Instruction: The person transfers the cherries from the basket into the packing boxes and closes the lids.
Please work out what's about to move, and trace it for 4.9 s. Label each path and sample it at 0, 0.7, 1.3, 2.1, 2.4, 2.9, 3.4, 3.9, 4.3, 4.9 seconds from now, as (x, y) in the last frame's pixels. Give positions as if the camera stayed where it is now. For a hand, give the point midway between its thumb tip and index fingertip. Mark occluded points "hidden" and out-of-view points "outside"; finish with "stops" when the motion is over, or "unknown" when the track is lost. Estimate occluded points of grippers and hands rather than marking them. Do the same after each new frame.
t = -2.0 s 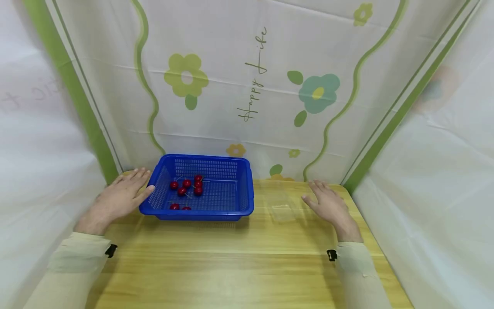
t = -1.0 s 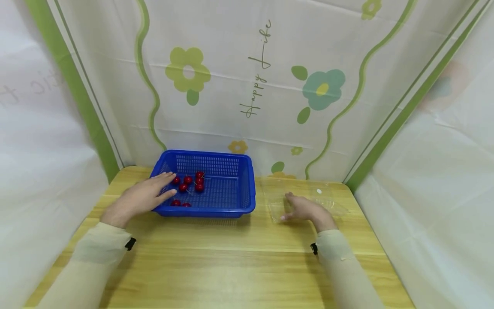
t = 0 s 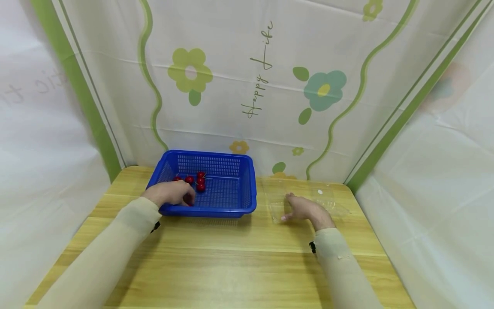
red cherry: (193, 202) (199, 197) (219, 193) (253, 194) (264, 198) (275, 204) (279, 207) (280, 208) (275, 212) (275, 212)
left hand: (190, 209) (201, 201) (223, 196) (256, 197) (268, 201) (280, 208) (284, 210) (282, 214) (283, 212) (278, 198)

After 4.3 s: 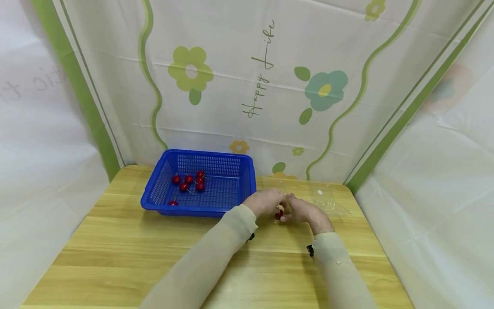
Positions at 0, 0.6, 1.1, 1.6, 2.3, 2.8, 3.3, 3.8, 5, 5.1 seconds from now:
red cherry: (200, 187) (200, 187) (200, 187) (200, 187) (200, 187) (200, 187) (203, 188) (202, 189) (214, 190) (217, 190)
left hand: (283, 213) (278, 198) (267, 189) (244, 186) (213, 186) (207, 191) (206, 191) (204, 195) (215, 193) (218, 193)

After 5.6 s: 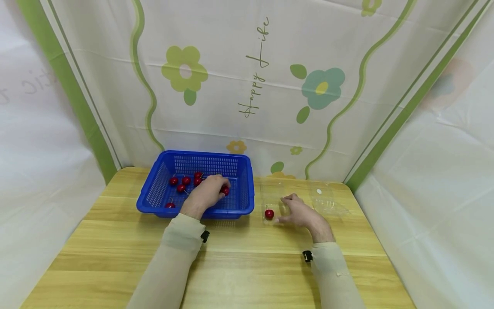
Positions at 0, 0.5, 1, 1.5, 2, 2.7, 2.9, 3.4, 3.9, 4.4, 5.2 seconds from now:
red cherry: (225, 191) (240, 188) (254, 190) (267, 196) (274, 203) (277, 211) stops
left hand: (227, 193) (241, 192) (257, 193) (268, 199) (275, 205) (280, 215) (281, 214) (274, 204) (264, 194) (246, 188) (213, 186)

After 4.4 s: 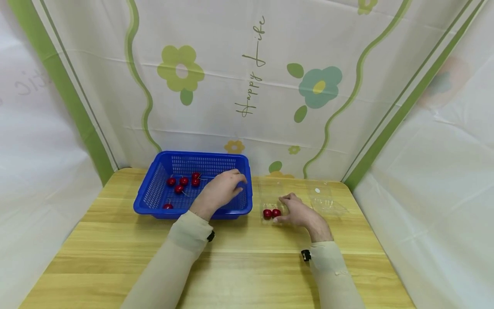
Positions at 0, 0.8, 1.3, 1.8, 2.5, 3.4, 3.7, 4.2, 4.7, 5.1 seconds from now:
red cherry: (178, 190) (178, 190) (178, 190) (178, 190) (179, 191) (196, 192) (202, 191) (211, 190) (222, 188) (232, 188)
left hand: (244, 189) (211, 187) (195, 188) (184, 192) (177, 196) (197, 197) (204, 195) (214, 193) (226, 192) (236, 190)

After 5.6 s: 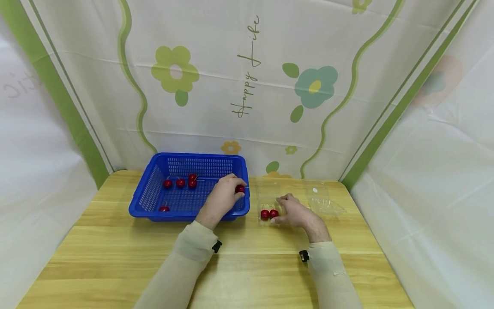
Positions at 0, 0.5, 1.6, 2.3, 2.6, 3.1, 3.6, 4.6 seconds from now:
red cherry: (240, 189) (253, 191) hidden (258, 202) stops
left hand: (245, 191) (260, 194) (267, 204) (269, 199) (264, 194) (246, 185) (226, 187) (186, 195)

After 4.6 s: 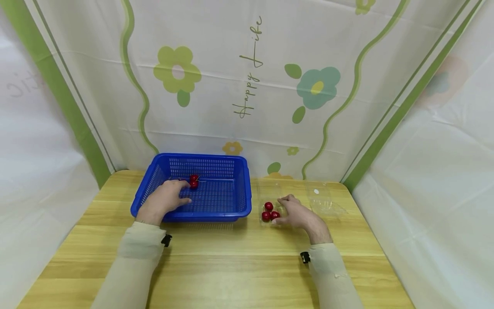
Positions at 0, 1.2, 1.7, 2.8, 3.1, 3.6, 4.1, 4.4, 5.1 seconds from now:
red cherry: hidden (161, 206) (153, 208) (187, 190) (198, 189) (213, 190) (227, 189) (234, 190) (251, 197)
blue plastic basket: (194, 188) (189, 189) (180, 189) stops
left hand: (188, 196) (156, 211) (150, 212) (189, 195) (200, 193) (216, 193) (229, 190) (237, 191) (252, 199)

